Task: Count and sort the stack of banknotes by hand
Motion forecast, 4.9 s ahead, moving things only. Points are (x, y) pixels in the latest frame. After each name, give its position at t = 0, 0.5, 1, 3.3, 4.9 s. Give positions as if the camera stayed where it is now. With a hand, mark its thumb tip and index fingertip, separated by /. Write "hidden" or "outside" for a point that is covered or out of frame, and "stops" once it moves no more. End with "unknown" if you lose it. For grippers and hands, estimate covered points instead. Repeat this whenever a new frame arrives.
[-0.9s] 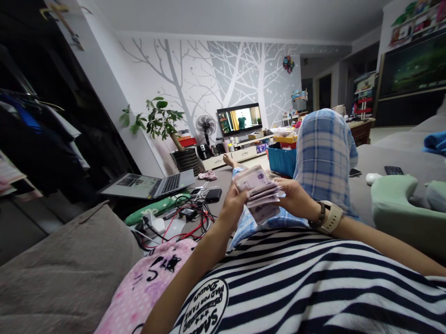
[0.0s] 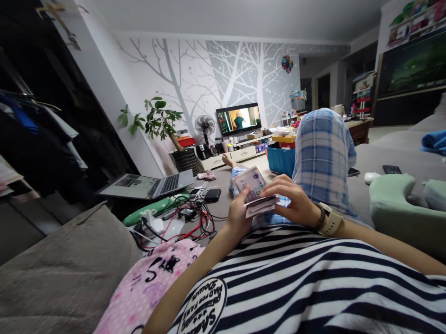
stack of banknotes: (255, 192) (261, 202) stops
right hand: (268, 206)/(262, 200) (266, 184)/(275, 191) (263, 186)/(274, 192) (269, 189)/(271, 196) (270, 189)/(271, 198)

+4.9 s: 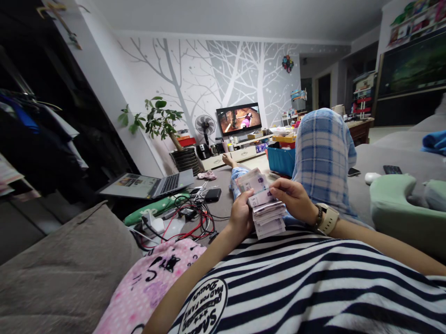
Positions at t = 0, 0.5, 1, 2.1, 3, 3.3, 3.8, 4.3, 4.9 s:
right hand: (270, 190)/(271, 198) (269, 190)/(271, 197) (273, 187)/(272, 201) (264, 183)/(274, 189) (267, 187)/(268, 190) (269, 186)/(270, 193) (271, 183)/(277, 197) (267, 181)/(276, 192) (268, 181)/(275, 191)

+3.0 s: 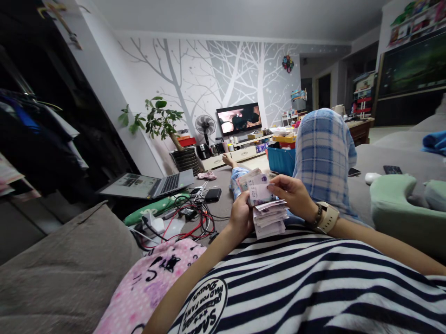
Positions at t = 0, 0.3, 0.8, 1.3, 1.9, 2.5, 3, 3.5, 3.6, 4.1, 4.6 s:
right hand: (267, 187)/(268, 189) (269, 186)/(270, 193) (271, 183)/(277, 197) (267, 180)/(276, 192) (268, 181)/(275, 191) (271, 184)/(272, 192) (271, 183)/(275, 194) stops

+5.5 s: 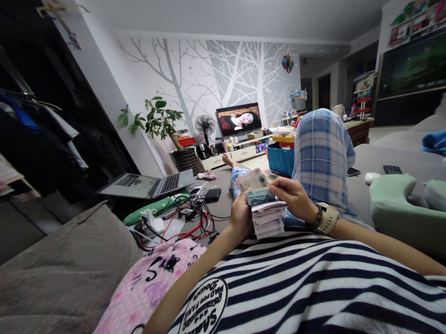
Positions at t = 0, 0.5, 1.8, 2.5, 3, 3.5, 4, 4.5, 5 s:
right hand: (269, 188)/(271, 196) (270, 189)/(275, 202) (269, 184)/(275, 194) (269, 186)/(271, 191) (270, 186)/(271, 192) (272, 185)/(273, 197) (268, 182)/(276, 190) stops

